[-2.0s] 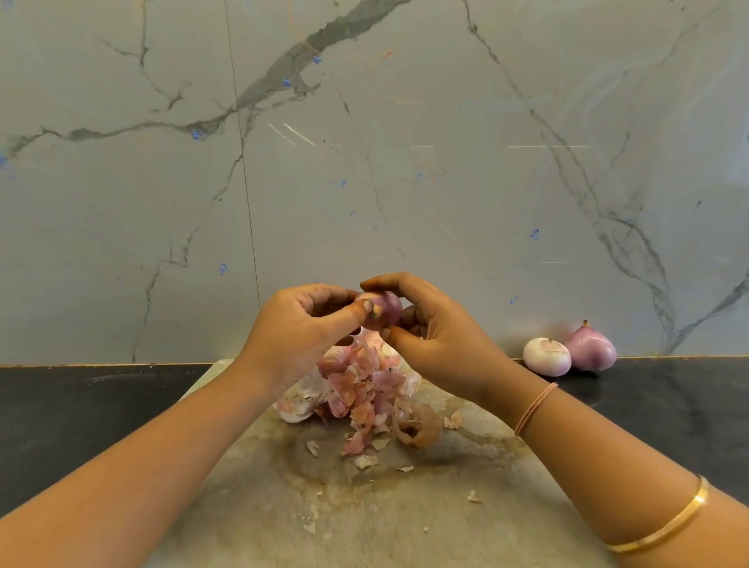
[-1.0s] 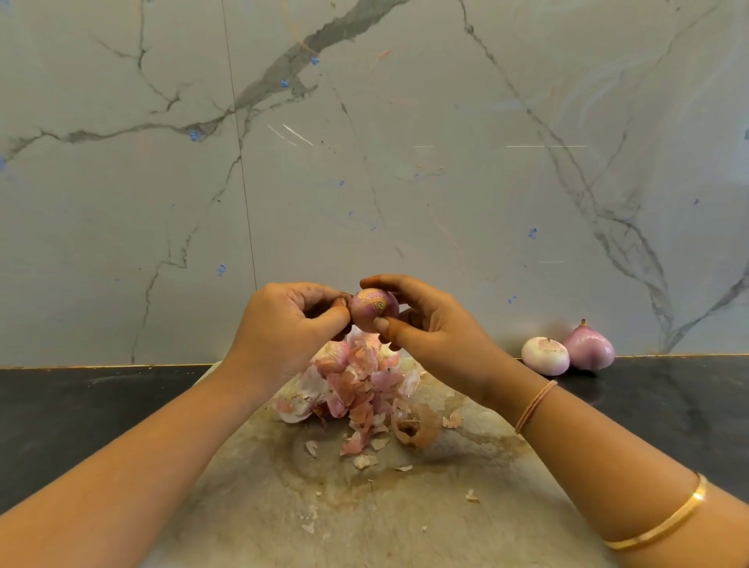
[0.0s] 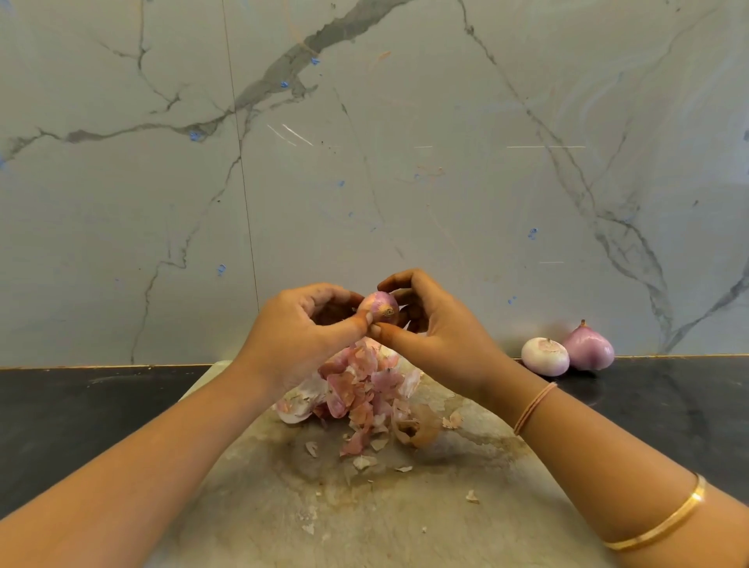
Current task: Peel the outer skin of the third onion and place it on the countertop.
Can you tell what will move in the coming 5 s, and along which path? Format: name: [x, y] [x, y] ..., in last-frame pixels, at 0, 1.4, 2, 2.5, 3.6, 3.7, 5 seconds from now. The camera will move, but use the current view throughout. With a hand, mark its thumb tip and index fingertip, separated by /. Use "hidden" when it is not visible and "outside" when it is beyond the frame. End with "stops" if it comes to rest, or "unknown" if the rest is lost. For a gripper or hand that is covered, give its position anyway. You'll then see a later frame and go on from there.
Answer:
small red onion: [378, 309] [391, 302] [388, 315] [384, 316] [388, 313] [388, 313] [379, 318]
left hand: [372, 314]/[374, 301] [353, 321]/[356, 303] [371, 309]/[378, 298] [365, 308]/[372, 303] [378, 302]/[379, 290] [373, 300]/[377, 293] [367, 308]/[371, 302]
right hand: [362, 323]/[373, 286] [384, 300]/[381, 284] [360, 326]/[367, 283] [356, 329]/[367, 283] [352, 319]/[381, 299] [350, 320]/[380, 298] [358, 331]/[361, 290]

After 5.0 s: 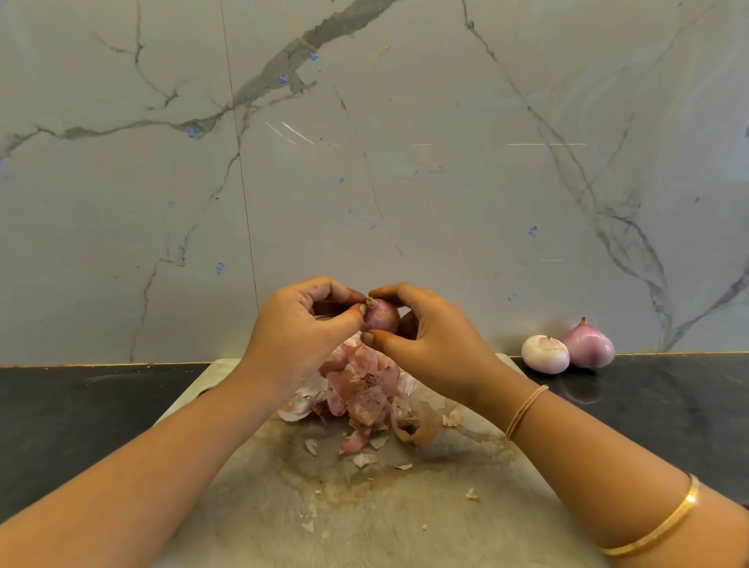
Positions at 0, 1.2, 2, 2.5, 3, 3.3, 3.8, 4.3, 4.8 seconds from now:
left hand: [367, 306]/[371, 300] [363, 305]/[372, 299] [317, 289]/[324, 291] [370, 306]/[375, 294] [370, 314]/[371, 309] [375, 314]/[376, 303] [346, 299]/[349, 300] [312, 294]/[314, 297] [388, 335]/[378, 290]
right hand: [358, 329]/[361, 288] [356, 324]/[368, 285] [363, 329]/[354, 285] [367, 310]/[377, 275] [368, 321]/[370, 290] [364, 319]/[371, 291] [364, 321]/[368, 291] [375, 317]/[368, 286] [389, 292]/[372, 291]

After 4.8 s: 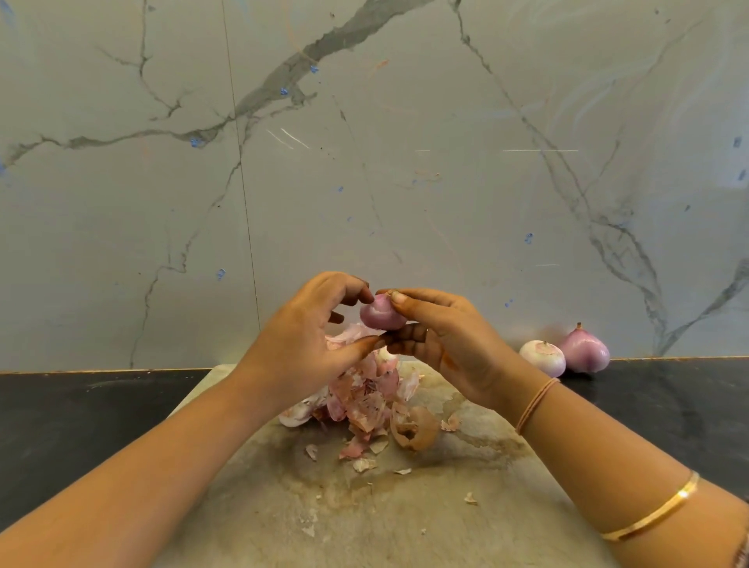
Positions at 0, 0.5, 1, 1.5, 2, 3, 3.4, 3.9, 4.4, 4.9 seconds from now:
small red onion: [384, 313] [387, 329] [391, 326] [400, 317] [382, 320] [383, 316] [379, 327] [377, 311] [382, 315] [384, 317]
left hand: [387, 341]/[377, 297] [383, 347]/[374, 325] [393, 335]/[362, 330] [381, 330]/[353, 329] [360, 312]/[351, 321] [370, 304]/[372, 309] [373, 316]/[374, 312] [346, 302]/[353, 306] [321, 305]/[333, 301] [377, 318]/[378, 306]
right hand: [388, 299]/[371, 297] [376, 310]/[366, 323] [390, 304]/[370, 314] [406, 302]/[388, 301] [373, 315]/[362, 303] [355, 330]/[374, 297] [347, 346]/[367, 310] [355, 333]/[367, 294] [367, 321]/[371, 289] [386, 308]/[371, 304]

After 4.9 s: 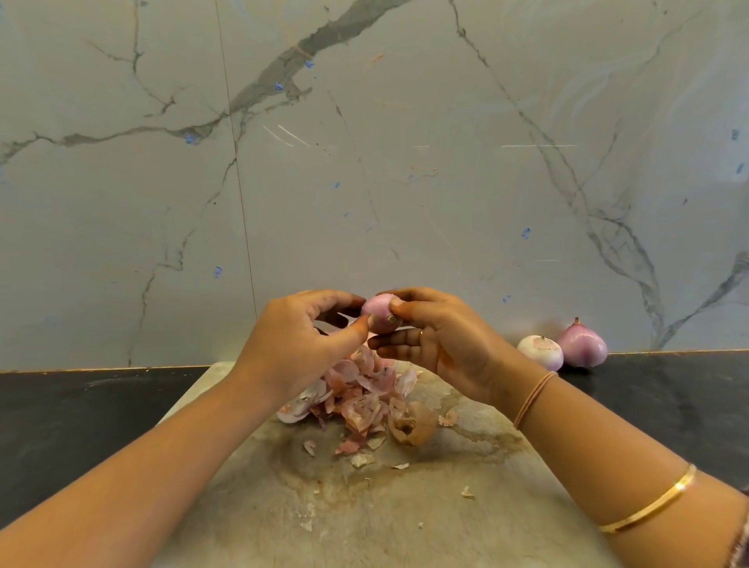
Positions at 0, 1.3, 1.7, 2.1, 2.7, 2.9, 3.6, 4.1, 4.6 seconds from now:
small red onion: [382, 313] [378, 320] [374, 327] [381, 319] [383, 316] [391, 318] [388, 328] [390, 326] [436, 291]
left hand: [374, 313]/[375, 302] [362, 316]/[372, 308] [346, 316]/[363, 317] [380, 316]/[378, 299] [374, 322]/[378, 289] [395, 340]/[390, 301] [393, 354]/[379, 310] [382, 332]/[377, 329] [386, 343]/[378, 345]
right hand: [383, 304]/[368, 300] [374, 309]/[367, 311] [370, 313]/[364, 318] [375, 305]/[376, 311] [383, 293]/[376, 299] [395, 284]/[375, 303] [389, 292]/[367, 316] [384, 297]/[374, 323] [439, 268]/[416, 287]

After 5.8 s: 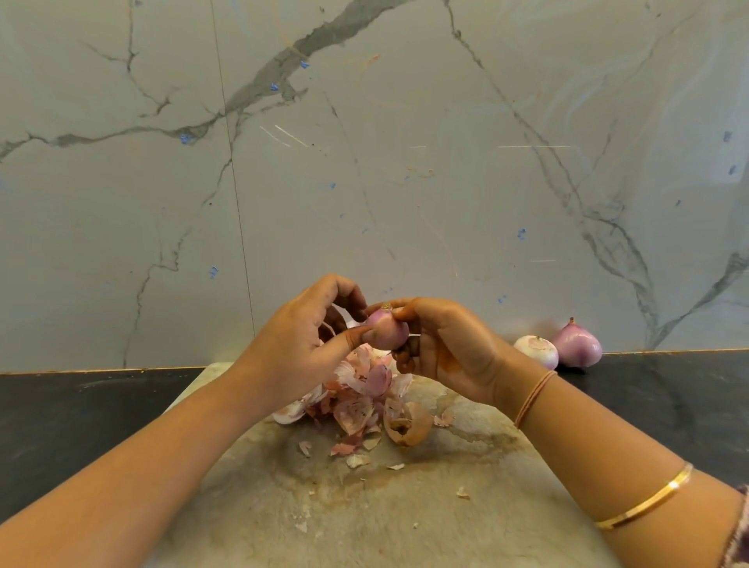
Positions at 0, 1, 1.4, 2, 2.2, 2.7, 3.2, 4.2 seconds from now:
small red onion: [385, 329] [385, 312] [374, 316] [376, 319] [377, 311] [377, 310] stops
left hand: [380, 330]/[371, 310] [382, 334]/[365, 313] [361, 336]/[375, 296] [374, 338]/[367, 303] [374, 327]/[359, 307] [371, 327]/[368, 291] [354, 325]/[369, 289] [364, 313]/[369, 296]
right hand: [390, 314]/[364, 320] [396, 302]/[375, 299] [382, 314]/[364, 300] [383, 308]/[356, 313] [388, 304]/[363, 311] [388, 305]/[365, 297] [379, 302]/[365, 290] [368, 316]/[363, 275]

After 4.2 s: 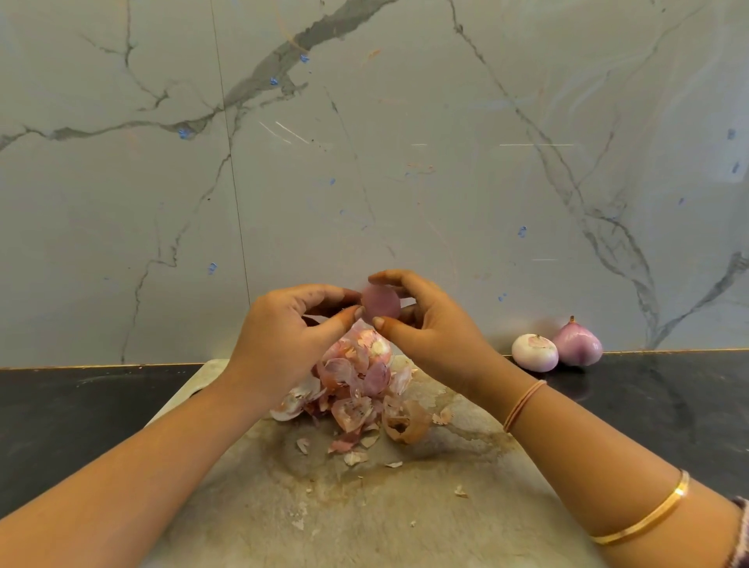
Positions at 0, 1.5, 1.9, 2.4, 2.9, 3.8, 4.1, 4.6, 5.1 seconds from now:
small red onion: [379, 303] [380, 305] [376, 316] [376, 314] [379, 312] [394, 294] [393, 299] [391, 302] [401, 300]
left hand: [363, 310]/[368, 293] [368, 333]/[372, 284] [368, 336]/[370, 305] [361, 333]/[364, 313] [369, 319]/[355, 304] [341, 322]/[344, 309] [375, 316]/[365, 293] [363, 317]/[366, 313] [346, 309]/[346, 312]
right hand: [367, 313]/[363, 272] [381, 317]/[364, 288] [377, 324]/[363, 302] [379, 319]/[364, 299] [379, 317]/[369, 294] [401, 287]/[382, 286] [403, 279]/[378, 289] [397, 278]/[379, 296] [385, 305]/[396, 281]

